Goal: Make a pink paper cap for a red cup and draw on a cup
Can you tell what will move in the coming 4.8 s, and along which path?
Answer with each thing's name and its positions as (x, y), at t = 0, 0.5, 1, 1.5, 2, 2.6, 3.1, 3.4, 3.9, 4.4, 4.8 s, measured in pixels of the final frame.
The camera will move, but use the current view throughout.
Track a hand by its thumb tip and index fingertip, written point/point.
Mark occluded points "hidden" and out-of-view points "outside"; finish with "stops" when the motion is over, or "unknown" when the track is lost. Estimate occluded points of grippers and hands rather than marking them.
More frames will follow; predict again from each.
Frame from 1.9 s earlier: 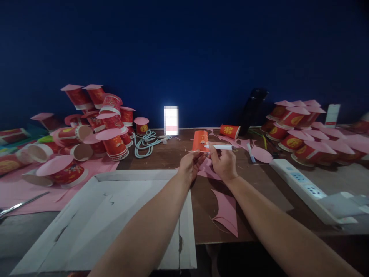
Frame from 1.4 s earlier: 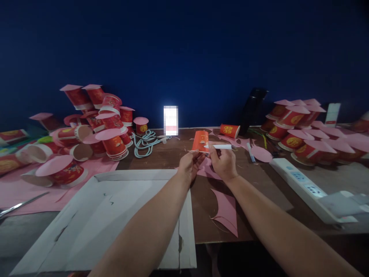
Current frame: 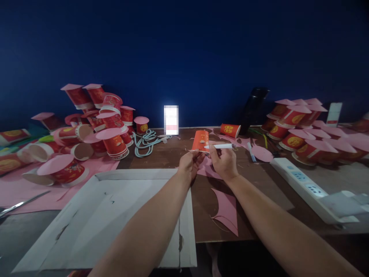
red paper cup: (200, 142) (199, 140) (199, 140) (199, 140) (200, 140) (200, 141) (200, 141) (200, 141) (201, 142) (201, 151) (202, 151)

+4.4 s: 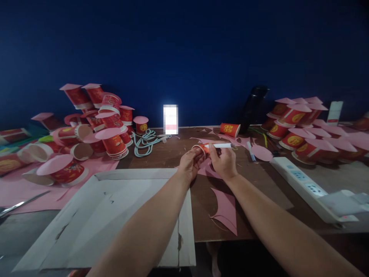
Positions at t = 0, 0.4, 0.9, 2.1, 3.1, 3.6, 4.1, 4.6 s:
red paper cup: (201, 150) (201, 150) (199, 139) stops

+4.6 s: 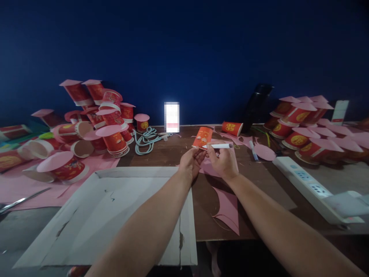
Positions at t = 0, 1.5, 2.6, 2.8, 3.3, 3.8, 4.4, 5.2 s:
white marker pen: (218, 146) (221, 144) (223, 143) (222, 143) (221, 143) (230, 142) (221, 147) (220, 147)
right hand: (209, 146)/(208, 146) (212, 144)/(211, 143) (212, 144)/(212, 143) (212, 143)/(211, 146) (211, 145)/(210, 148) (221, 141)/(219, 138) (211, 146)/(210, 145) (210, 147)/(209, 147)

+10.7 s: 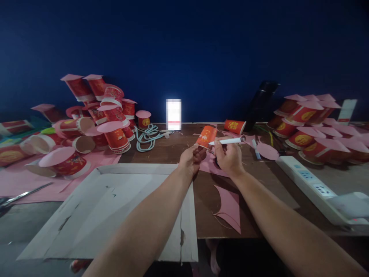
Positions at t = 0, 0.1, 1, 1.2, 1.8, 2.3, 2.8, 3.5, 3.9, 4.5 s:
red paper cup: (206, 137) (206, 137) (206, 137) (206, 136) (206, 135) (203, 133) (204, 133) (199, 130) (197, 128) (205, 129)
white marker pen: (227, 141) (227, 141) (227, 141) (226, 140) (233, 141) (227, 144) (222, 147) (222, 150) (221, 149) (227, 143)
left hand: (199, 144)/(201, 143) (199, 144)/(201, 143) (199, 144)/(201, 143) (199, 144)/(201, 144) (197, 143)/(198, 144) (196, 143)/(195, 143) (197, 143)/(197, 142) (197, 140)/(198, 139) (196, 138)/(197, 139) (210, 141)/(210, 142)
right hand: (216, 141)/(216, 141) (216, 141)/(215, 141) (216, 142)/(215, 142) (216, 142)/(215, 146) (226, 138)/(223, 134) (219, 141)/(221, 134) (216, 143)/(214, 137) (215, 147)/(212, 139) (214, 149)/(210, 140) (217, 138)/(220, 130)

